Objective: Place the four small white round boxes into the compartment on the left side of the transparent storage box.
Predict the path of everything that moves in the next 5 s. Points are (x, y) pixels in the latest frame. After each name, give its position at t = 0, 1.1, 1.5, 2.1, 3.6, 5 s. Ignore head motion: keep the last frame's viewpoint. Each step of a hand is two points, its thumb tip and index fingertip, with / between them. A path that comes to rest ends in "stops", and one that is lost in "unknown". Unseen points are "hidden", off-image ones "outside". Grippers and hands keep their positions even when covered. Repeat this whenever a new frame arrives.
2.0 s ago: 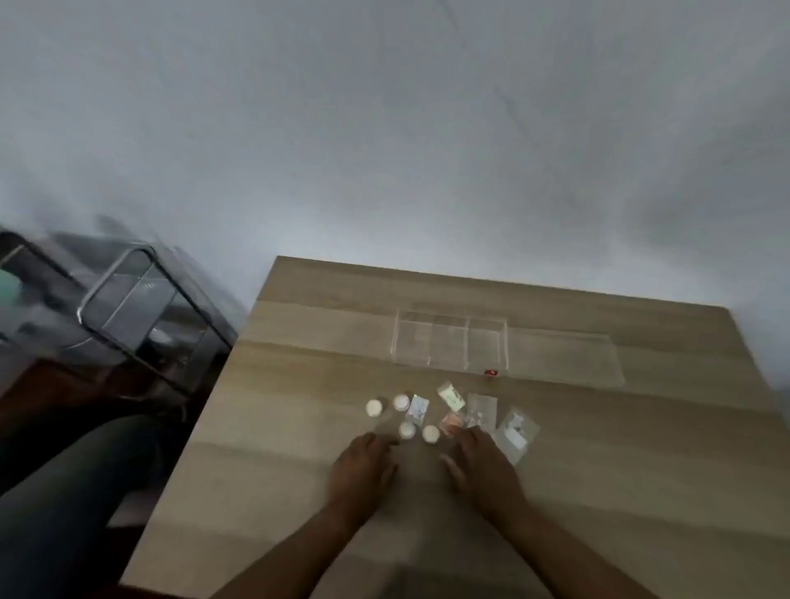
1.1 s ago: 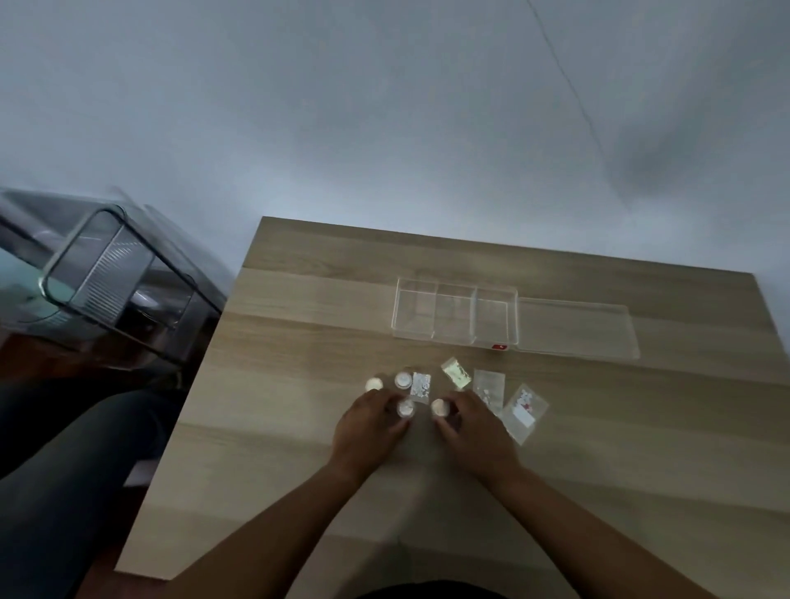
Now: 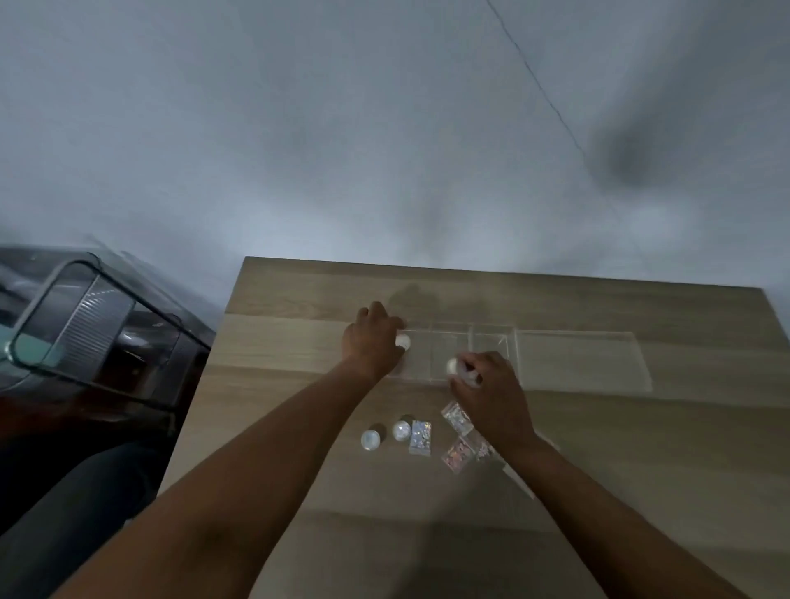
small white round box: (454, 367) (417, 344) stops
small white round box: (370, 440) (370, 440) (370, 440) (366, 395) (401, 363) (401, 363)
small white round box: (401, 431) (401, 431) (400, 431) (414, 416) (415, 364) (420, 367)
left hand: (404, 344)/(403, 326) (380, 343)/(375, 334) (372, 450)/(374, 418) (372, 397)/(369, 383) (388, 358)/(384, 345) (425, 445)/(421, 439)
right hand: (453, 378)/(456, 364) (418, 347)/(416, 334) (398, 440)/(393, 409) (411, 421)/(411, 402) (416, 359)/(419, 357) (462, 451)/(463, 454)

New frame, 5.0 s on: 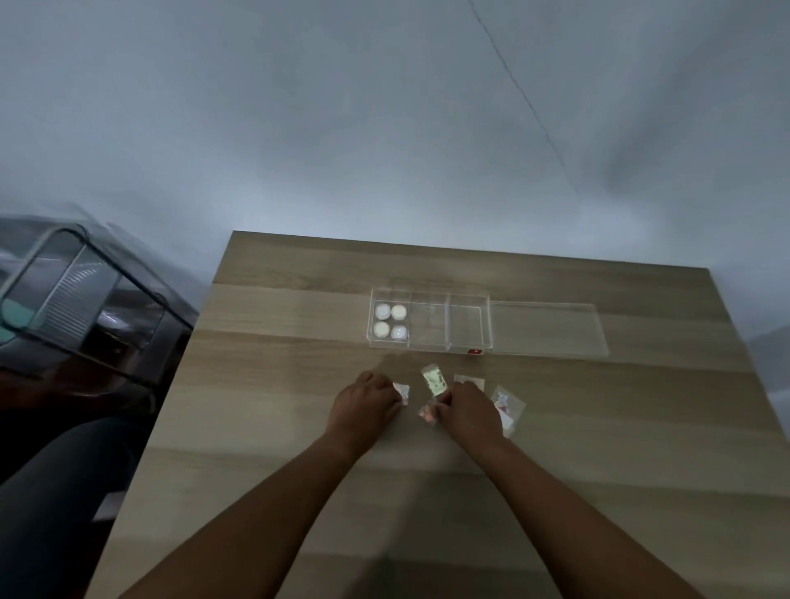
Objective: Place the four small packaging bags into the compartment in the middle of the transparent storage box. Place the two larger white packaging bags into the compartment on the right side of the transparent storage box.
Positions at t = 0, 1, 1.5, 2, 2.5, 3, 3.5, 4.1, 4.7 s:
small blue-white packet: (401, 394) (399, 403) (411, 362) (422, 323) stops
small orange packet: (428, 413) (433, 382) (433, 385) (460, 376) (444, 309) (437, 329) stops
larger translucent white bag: (469, 384) (469, 384) (469, 384) (469, 384) (469, 384) (469, 384) (469, 384) (481, 402) (472, 406)
left hand: (403, 399)/(400, 396) (389, 395)/(392, 393) (404, 351)/(408, 353) (420, 300)/(420, 302) (390, 301)/(384, 276) (368, 318)/(370, 288) (419, 332)/(422, 327) (475, 404)/(469, 365) (465, 407)/(465, 379)
right hand: (437, 407)/(438, 410) (439, 374)/(428, 365) (435, 382)/(437, 385) (470, 369)/(462, 360) (453, 303)/(444, 299) (444, 316)/(435, 306) (501, 337)/(498, 334) (498, 421)/(522, 404) (514, 406)/(524, 382)

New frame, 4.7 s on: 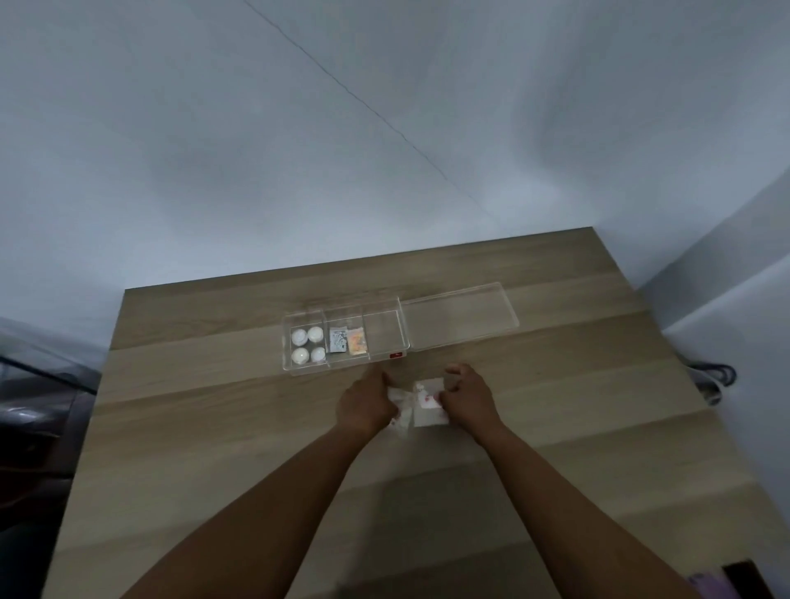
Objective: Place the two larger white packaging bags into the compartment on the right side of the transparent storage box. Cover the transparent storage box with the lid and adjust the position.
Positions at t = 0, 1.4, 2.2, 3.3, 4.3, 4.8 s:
larger translucent white bag: (400, 409) (326, 346) (363, 318) (382, 333) stops
larger white labeled bag: (430, 403) (377, 322) (383, 336) hidden hidden hidden
left hand: (394, 412)/(390, 384) (310, 352)/(317, 343) (353, 315)/(351, 315) (306, 320)/(300, 296) (404, 334)/(409, 311) (459, 353)/(433, 316)
right hand: (439, 397)/(446, 371) (389, 315)/(389, 310) (408, 320)/(408, 320) (412, 328)/(408, 332) (491, 305)/(490, 302) (496, 334)/(510, 309)

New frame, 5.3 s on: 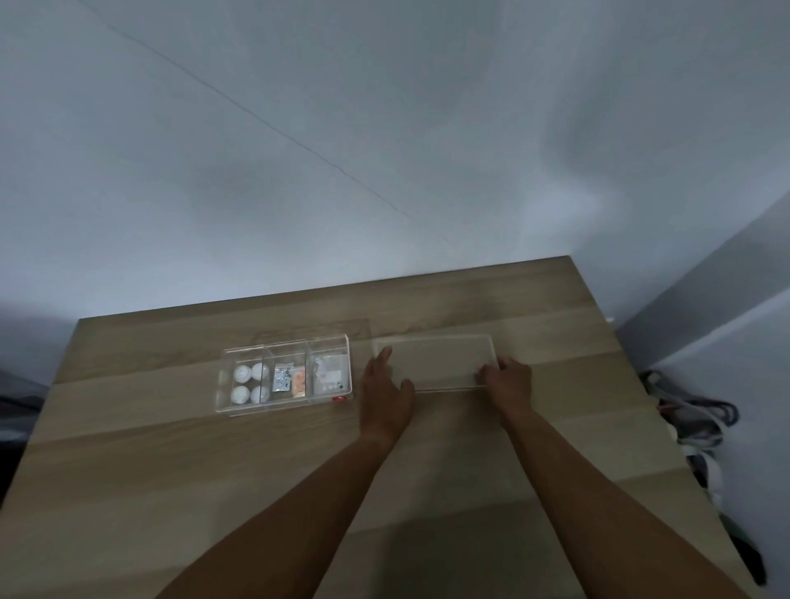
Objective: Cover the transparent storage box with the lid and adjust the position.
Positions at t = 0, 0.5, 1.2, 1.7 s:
transparent storage box lid: (434, 363) (363, 353) (272, 371) (273, 373)
left hand: (405, 382)/(388, 348) (301, 366)/(293, 334) (209, 384)/(211, 365) (202, 399)/(210, 370)
right hand: (481, 368)/(489, 362) (427, 359)/(423, 355) (333, 378)/(345, 355) (335, 384)/(350, 357)

